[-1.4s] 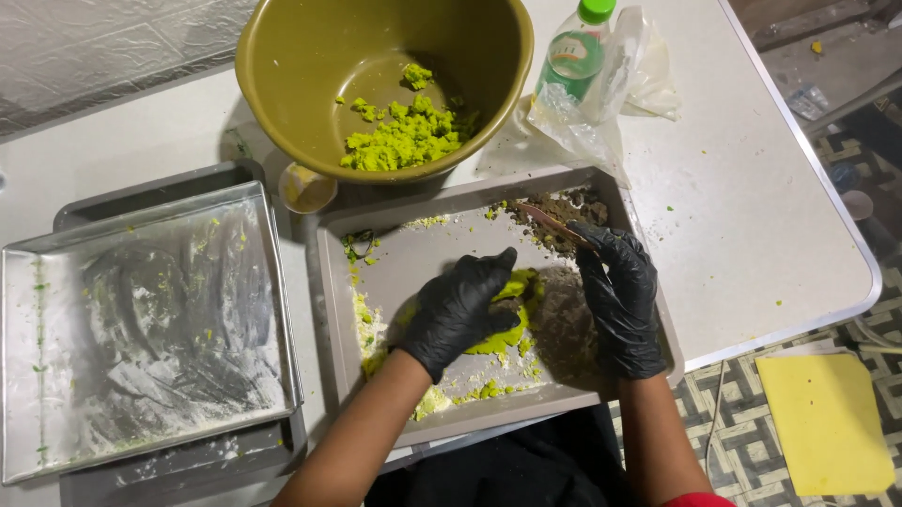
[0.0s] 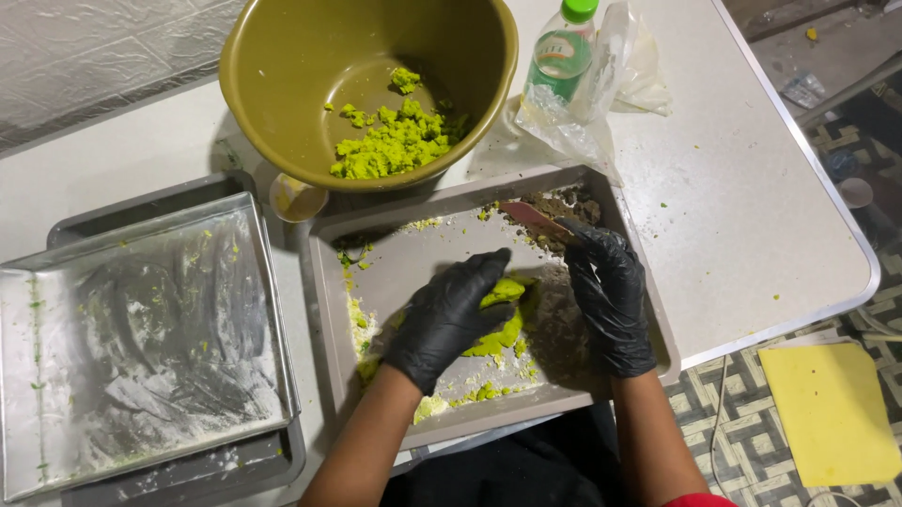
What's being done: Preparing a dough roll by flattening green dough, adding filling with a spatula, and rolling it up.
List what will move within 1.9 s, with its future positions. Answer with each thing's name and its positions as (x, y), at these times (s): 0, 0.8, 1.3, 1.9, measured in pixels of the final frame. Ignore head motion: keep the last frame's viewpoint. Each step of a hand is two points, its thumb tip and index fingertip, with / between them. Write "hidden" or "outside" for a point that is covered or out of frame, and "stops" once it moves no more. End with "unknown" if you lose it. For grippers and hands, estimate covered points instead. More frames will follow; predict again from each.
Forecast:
pink spatula: (547, 225) (468, 269) (473, 298) (507, 270)
flattened green dough with filling: (502, 313) (461, 322) (458, 328) (477, 323)
left hand: (513, 314)/(510, 268) (416, 284)/(403, 264) (417, 299)/(416, 274) (433, 311)/(441, 267)
right hand: (562, 243)/(565, 220) (485, 252)/(479, 234) (482, 299)/(475, 282) (521, 272)/(506, 260)

